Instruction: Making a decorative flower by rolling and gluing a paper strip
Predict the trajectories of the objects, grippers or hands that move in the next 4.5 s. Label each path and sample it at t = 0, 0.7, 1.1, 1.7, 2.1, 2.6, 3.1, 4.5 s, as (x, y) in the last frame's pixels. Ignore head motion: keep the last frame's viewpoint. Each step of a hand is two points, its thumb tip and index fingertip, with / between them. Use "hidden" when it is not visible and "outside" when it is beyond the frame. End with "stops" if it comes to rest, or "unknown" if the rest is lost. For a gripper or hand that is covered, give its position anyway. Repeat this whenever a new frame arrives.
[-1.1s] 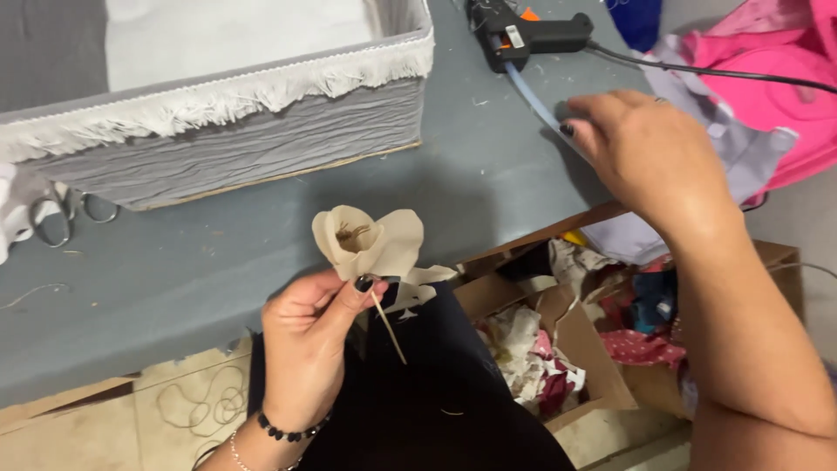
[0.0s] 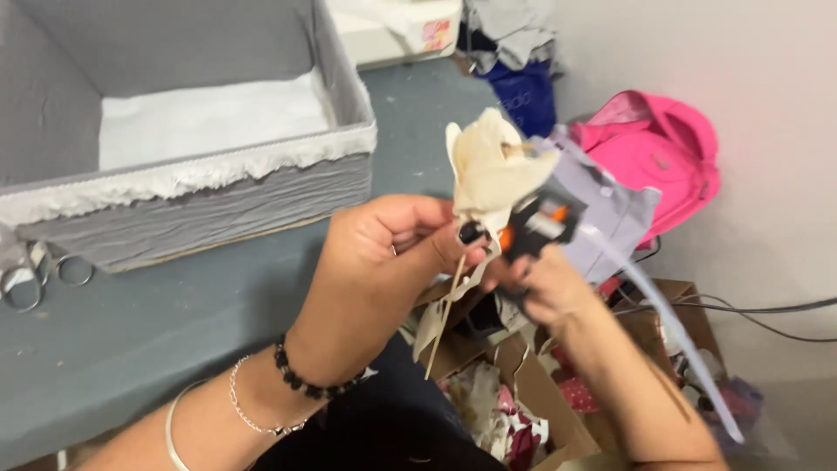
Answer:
cream paper flower on a stick with petal strip: (487, 177) (396, 215) (387, 281) (384, 304) (385, 311) (385, 311) (389, 308) (377, 303)
black hot glue gun: (539, 225) (541, 156) (495, 278) (487, 294) (481, 322) (477, 314) (476, 311) (422, 134)
left hand: (471, 235)/(477, 241) (406, 251)/(409, 245) (388, 309)/(386, 299) (380, 318)/(376, 313) (378, 321)/(376, 317) (378, 321)/(380, 318) (378, 317)/(380, 313) (366, 329)/(361, 318)
right hand: (514, 269)/(492, 238) (527, 193)/(517, 165) (501, 297)/(489, 305) (488, 310)/(468, 311) (470, 356)/(462, 334) (465, 332)/(470, 335) (461, 326)/(459, 327) (465, 144)/(434, 100)

